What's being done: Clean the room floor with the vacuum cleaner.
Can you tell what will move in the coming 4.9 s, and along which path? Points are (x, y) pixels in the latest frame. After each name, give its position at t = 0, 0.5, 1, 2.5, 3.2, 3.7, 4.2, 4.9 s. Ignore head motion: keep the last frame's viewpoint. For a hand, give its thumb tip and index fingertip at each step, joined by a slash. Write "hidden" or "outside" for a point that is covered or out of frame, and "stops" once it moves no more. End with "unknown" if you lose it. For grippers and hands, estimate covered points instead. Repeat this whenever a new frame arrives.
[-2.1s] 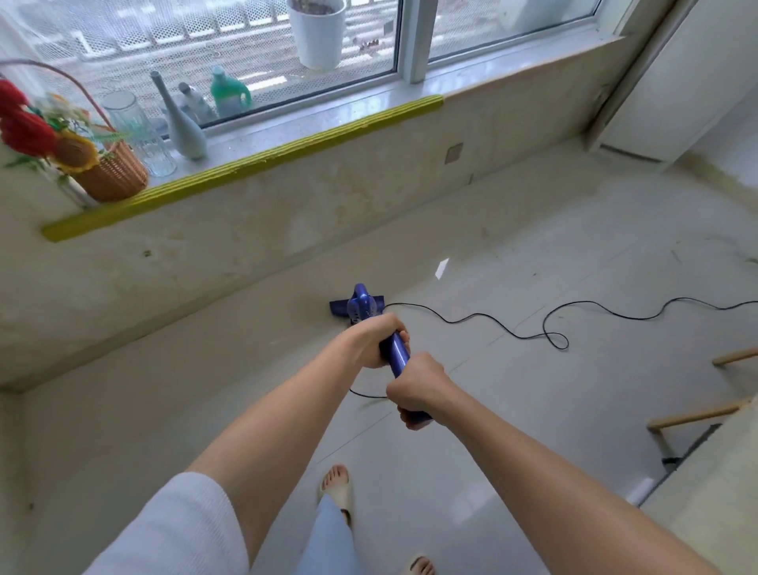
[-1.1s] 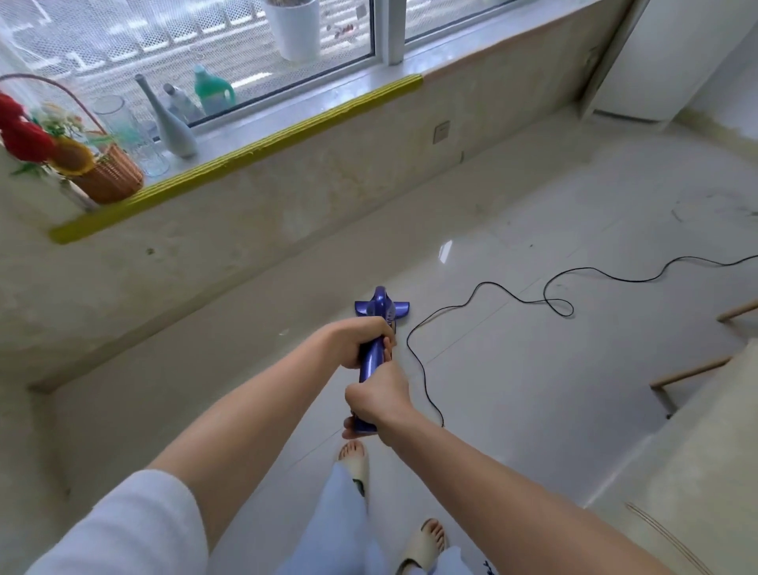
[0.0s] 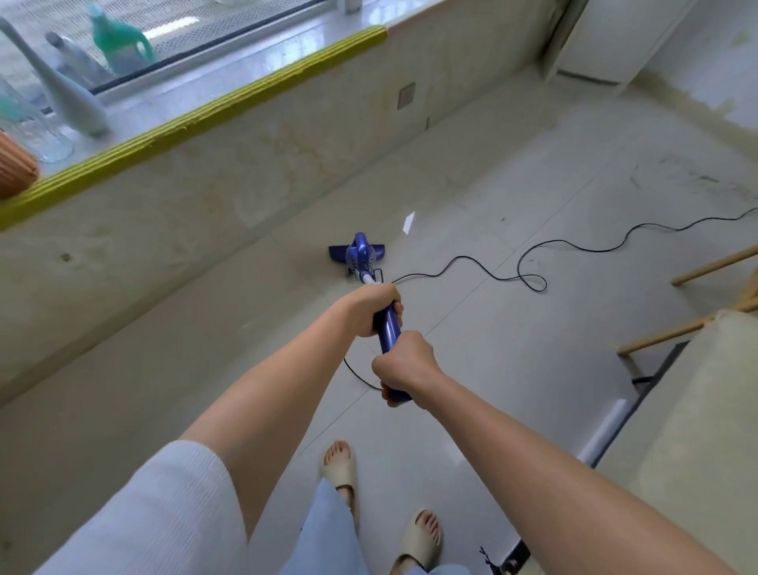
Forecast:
blue stick vacuum cleaner: (368, 279) (418, 391) (437, 426) (349, 298) (324, 424) (311, 268) (329, 220) (396, 200)
left hand: (397, 309)/(395, 303) (437, 417)/(440, 415) (445, 445)/(447, 443) (368, 341)/(365, 340) (358, 468)/(348, 475) (322, 312)/(316, 308) (336, 267)/(335, 264) (398, 240)/(396, 234)
right hand: (385, 369)/(389, 346) (436, 523)/(429, 492) (437, 568)/(433, 528) (337, 386)/(334, 374) (300, 546)/(301, 525) (265, 344)/(278, 332) (286, 287)/(295, 277) (350, 252)/(362, 246)

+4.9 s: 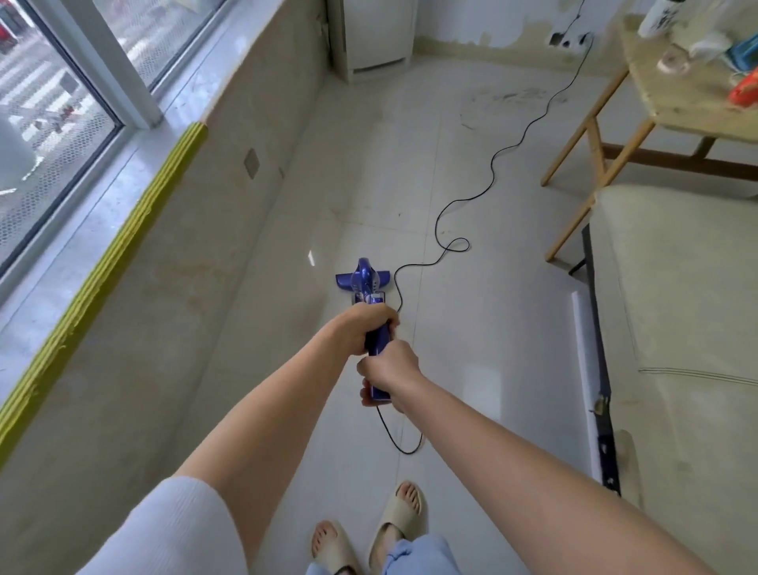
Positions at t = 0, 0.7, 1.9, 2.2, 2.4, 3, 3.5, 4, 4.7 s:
blue stick vacuum cleaner: (371, 298) (389, 362) (360, 299) (368, 305) (357, 299) (271, 221) (257, 188) (269, 198) (277, 122)
left hand: (396, 329)/(392, 326) (405, 345)/(400, 349) (398, 299)/(397, 290) (420, 301)/(414, 303) (403, 308)/(398, 309) (314, 236)/(307, 240) (293, 214)/(294, 213) (286, 230)/(276, 222) (291, 153)/(288, 149)
right hand: (369, 371)/(370, 356) (387, 410)/(381, 393) (426, 336)/(417, 332) (446, 350)/(439, 344) (408, 360)/(402, 352) (300, 274)/(295, 264) (268, 233)/(261, 227) (247, 253)/(249, 249) (265, 163)/(265, 164)

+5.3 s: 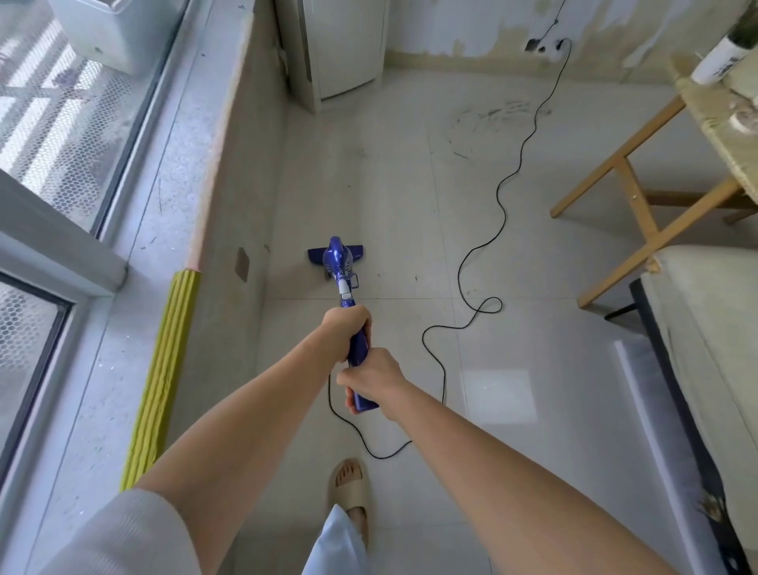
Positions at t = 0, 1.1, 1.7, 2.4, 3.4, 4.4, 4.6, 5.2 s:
blue stick vacuum cleaner: (346, 293) (470, 498) (370, 312) (354, 266) (466, 506) (406, 315) (389, 276) (381, 266)
left hand: (365, 330)/(364, 327) (501, 507)/(504, 518) (393, 347)/(394, 348) (375, 298)/(378, 296) (498, 507)/(503, 524) (426, 353)/(427, 349) (404, 314)/(406, 310) (404, 299)/(401, 300)
right hand: (351, 382)/(348, 373) outside (387, 406)/(385, 389) (372, 346)/(368, 340) outside (422, 407)/(416, 394) (402, 359)/(397, 351) (394, 347)/(389, 340)

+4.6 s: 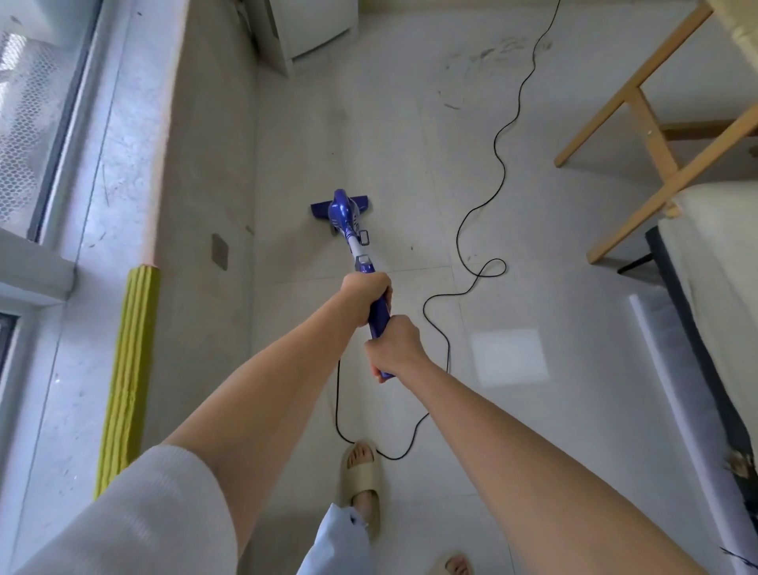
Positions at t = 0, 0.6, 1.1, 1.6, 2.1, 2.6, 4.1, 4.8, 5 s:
blue stick vacuum cleaner: (359, 255) (351, 244) (410, 350) outside (511, 509) (459, 336) (490, 416) (519, 528) (501, 399)
left hand: (382, 297)/(383, 292) (382, 279)/(377, 281) (447, 383)/(447, 379) outside (526, 528)/(530, 538) (475, 376)/(478, 374) (524, 443)/(534, 445) (526, 499)/(534, 516) (507, 430)/(510, 426)
right hand: (380, 350)/(374, 341) (371, 337)/(366, 329) (448, 458)/(440, 433) outside outside (467, 448)/(460, 426) (544, 547)/(521, 513) outside (491, 525)/(487, 504)

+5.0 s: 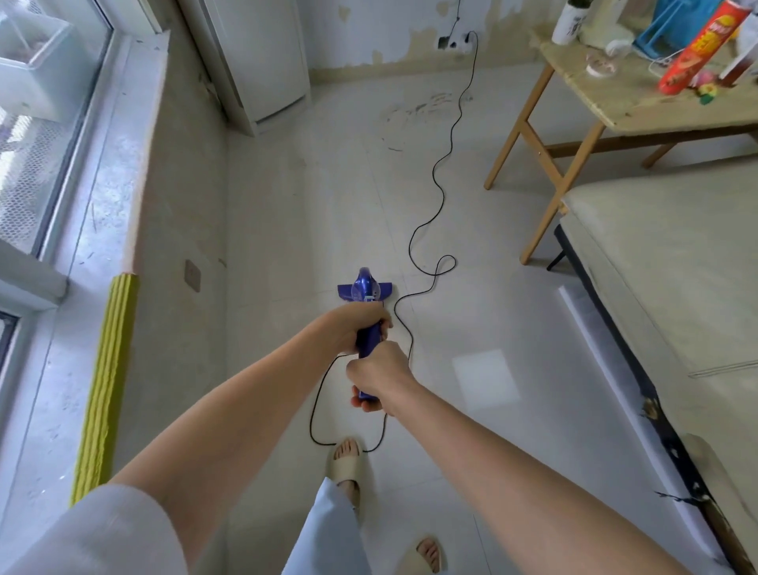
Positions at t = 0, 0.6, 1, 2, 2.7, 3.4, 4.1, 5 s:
blue stick vacuum cleaner: (368, 300) (356, 225) (371, 250) (461, 372) (434, 237) (461, 270) (522, 327) (409, 240)
left hand: (385, 331)/(382, 324) (371, 255)/(371, 251) (395, 280)/(394, 275) (477, 409)/(478, 401) (448, 265)/(452, 260) (477, 301)/(478, 299) (549, 359)/(553, 356) (432, 275)/(422, 267)
right hand: (358, 372)/(359, 365) (355, 283)/(355, 280) (380, 314)/(379, 307) (474, 472)/(460, 456) (450, 298)/(446, 293) (481, 344)/(474, 337) (573, 414)/(560, 402) (456, 271)/(454, 269)

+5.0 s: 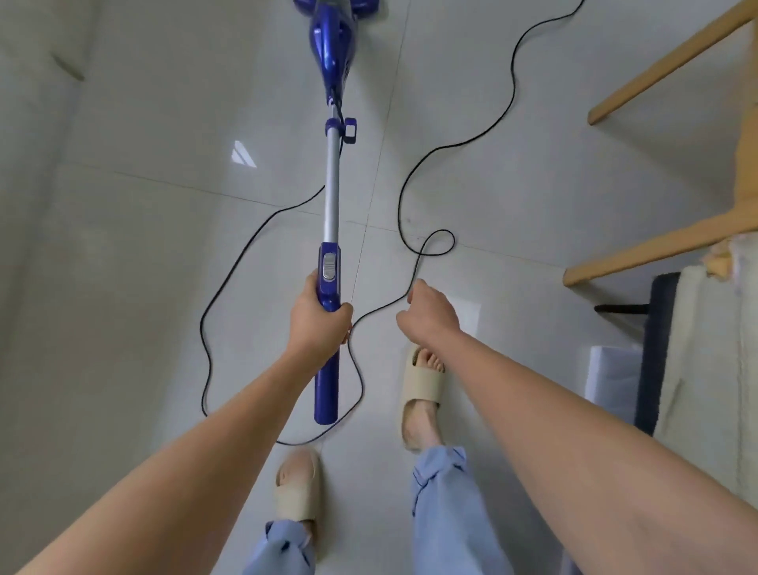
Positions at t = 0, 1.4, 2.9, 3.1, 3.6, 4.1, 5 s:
blue stick vacuum cleaner: (332, 202) (382, 208) (565, 434) (554, 440) outside hidden hidden
black power cord: (413, 249) (431, 257) (570, 474) (549, 458) (490, 407) stops
left hand: (344, 309)/(336, 277) (397, 264)/(382, 233) (598, 569)/(578, 531) (578, 569)/(559, 535) outside unknown
right hand: (409, 312)/(411, 299) (445, 276)/(437, 265) outside outside outside unknown

